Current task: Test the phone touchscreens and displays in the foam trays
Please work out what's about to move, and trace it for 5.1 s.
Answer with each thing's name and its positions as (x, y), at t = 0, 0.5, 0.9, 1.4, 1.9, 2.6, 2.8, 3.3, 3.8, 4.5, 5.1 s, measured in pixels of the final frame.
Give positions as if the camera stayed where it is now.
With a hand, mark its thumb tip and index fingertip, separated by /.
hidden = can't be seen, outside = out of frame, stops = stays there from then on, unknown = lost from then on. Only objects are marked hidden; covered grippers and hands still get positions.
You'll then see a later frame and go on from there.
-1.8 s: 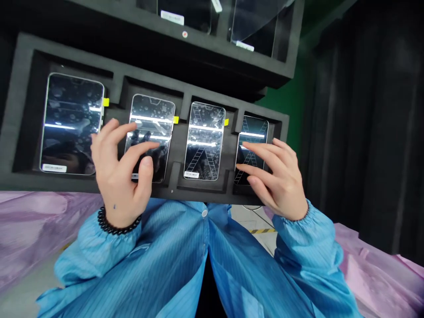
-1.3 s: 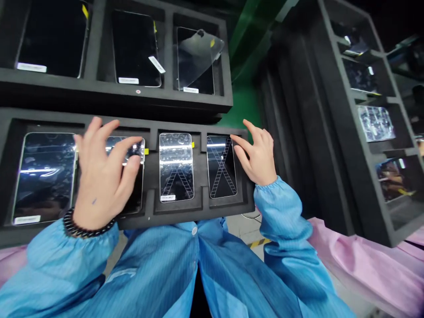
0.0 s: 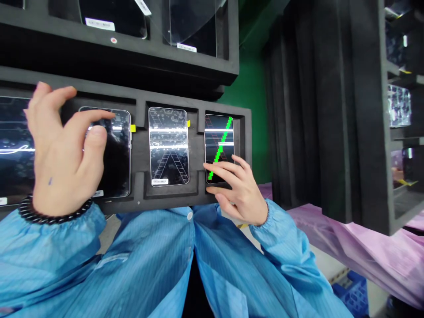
left hand: (106, 135)/(115, 115) (104, 132)/(115, 118) (105, 134)/(117, 120) (108, 137)/(118, 115) (107, 134)/(116, 120) (105, 134)/(113, 119) (105, 136)/(114, 119) (106, 136)/(114, 119) (102, 136)/(116, 120) (104, 135)/(114, 120) (94, 132)/(114, 120)
right hand: (218, 187)/(208, 187) (209, 125)/(205, 117) (219, 147)/(214, 138) (236, 181)/(228, 173) (246, 135)/(237, 131) (227, 156)/(219, 153) (222, 173)/(214, 169) (222, 180)/(211, 178) (186, 124)/(185, 114) (158, 191)/(156, 178) (150, 118)/(149, 109)

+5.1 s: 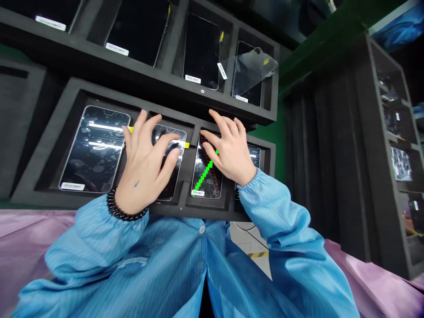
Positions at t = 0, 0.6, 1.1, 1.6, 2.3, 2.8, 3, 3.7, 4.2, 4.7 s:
clear protective screen film: (252, 70) (252, 70) (252, 70) (252, 70) (252, 70) (252, 70) (252, 70) (289, 202) (288, 159) (253, 165)
left hand: (175, 149)/(180, 140) (173, 149)/(180, 140) (173, 148)/(180, 140) (197, 164)/(201, 148) (205, 168)/(215, 154) (225, 111)/(222, 74) (239, 70)/(218, 60) (266, 237)/(282, 243) (279, 193)/(275, 195) (248, 182)/(243, 181)
right hand: (204, 142)/(201, 133) (210, 178)/(208, 167) (222, 211)/(221, 210) (272, 184)/(284, 165) (253, 178)/(251, 162) (260, 178)/(262, 159) (261, 177)/(262, 160) (304, 211)/(283, 192) (289, 188)/(286, 174) (255, 187)/(262, 176)

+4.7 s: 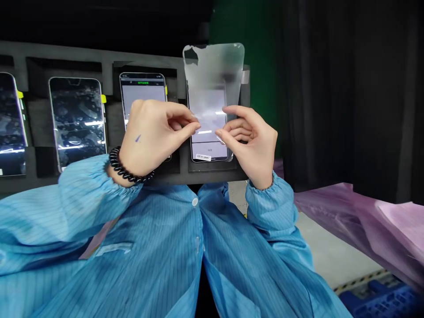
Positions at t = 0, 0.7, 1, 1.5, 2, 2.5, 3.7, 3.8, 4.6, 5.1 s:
clear protective screen film: (213, 102) (207, 108) (207, 110) (208, 122) stops
left hand: (201, 125)/(198, 126) (193, 127)/(193, 131) (193, 128)/(192, 132) (193, 128)/(179, 126) (120, 130)/(121, 125) (127, 131)/(136, 99) (164, 102)/(171, 101) (164, 101)/(171, 101) (165, 113)/(170, 108) (167, 117)/(170, 116)
right hand: (216, 131)/(221, 112) (211, 135)/(213, 117) (213, 135)/(213, 118) (216, 126)/(228, 96) (245, 127)/(241, 109) (217, 114)/(213, 88) (241, 104)/(224, 93) (240, 104)/(224, 99) (240, 112)/(224, 106) (241, 115)/(224, 111)

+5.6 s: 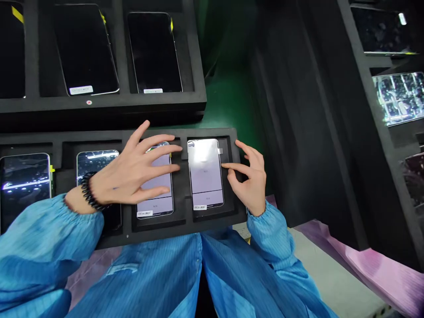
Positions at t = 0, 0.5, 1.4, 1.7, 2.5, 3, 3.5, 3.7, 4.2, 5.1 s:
left hand: (169, 186)/(178, 171) (145, 197)/(167, 166) (138, 202)/(139, 170) (142, 189)/(153, 163) (158, 174)/(161, 149) (138, 180)/(138, 145) unknown
right hand: (233, 166)/(222, 164) (213, 181)/(209, 185) (218, 180)/(218, 153) (226, 166)/(217, 154) (224, 165)/(226, 140) (207, 163)/(198, 148) (213, 224)/(202, 211) (208, 224)/(198, 204) (204, 224)/(195, 202) (205, 223)/(194, 199)

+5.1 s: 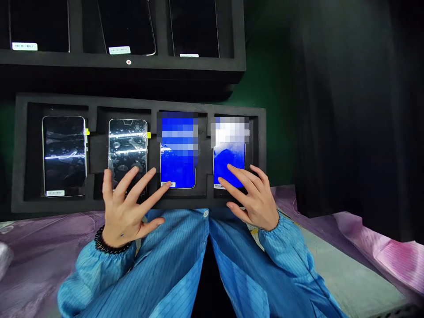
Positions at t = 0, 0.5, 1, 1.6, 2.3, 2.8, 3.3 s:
clear protective screen film: (229, 153) (229, 153) (229, 153) (243, 156) (198, 251) (210, 213) (221, 175)
smartphone with lit test screen: (229, 153) (229, 153) (229, 153) (243, 156) hidden hidden (221, 192)
left hand: (166, 220)/(167, 184) (155, 219)/(160, 176) (231, 172)/(221, 142) (248, 165)/(242, 146) unknown
right hand: (228, 202)/(219, 177) (235, 199)/(222, 184) (263, 147)/(256, 129) (297, 162)/(290, 159) (267, 295)/(251, 276) unknown

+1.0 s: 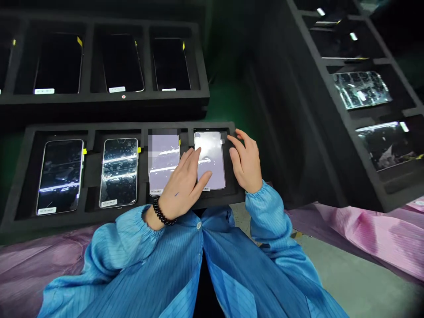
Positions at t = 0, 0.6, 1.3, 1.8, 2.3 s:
clear protective screen film: (210, 161) (219, 158) (179, 230) (186, 196) (193, 166)
smartphone with lit test screen: (210, 161) (219, 158) hidden hidden (202, 189)
left hand: (208, 170)/(200, 149) (218, 161)/(216, 149) unknown
right hand: (233, 149)/(227, 136) (251, 153)/(247, 152) (218, 231)/(216, 235) unknown

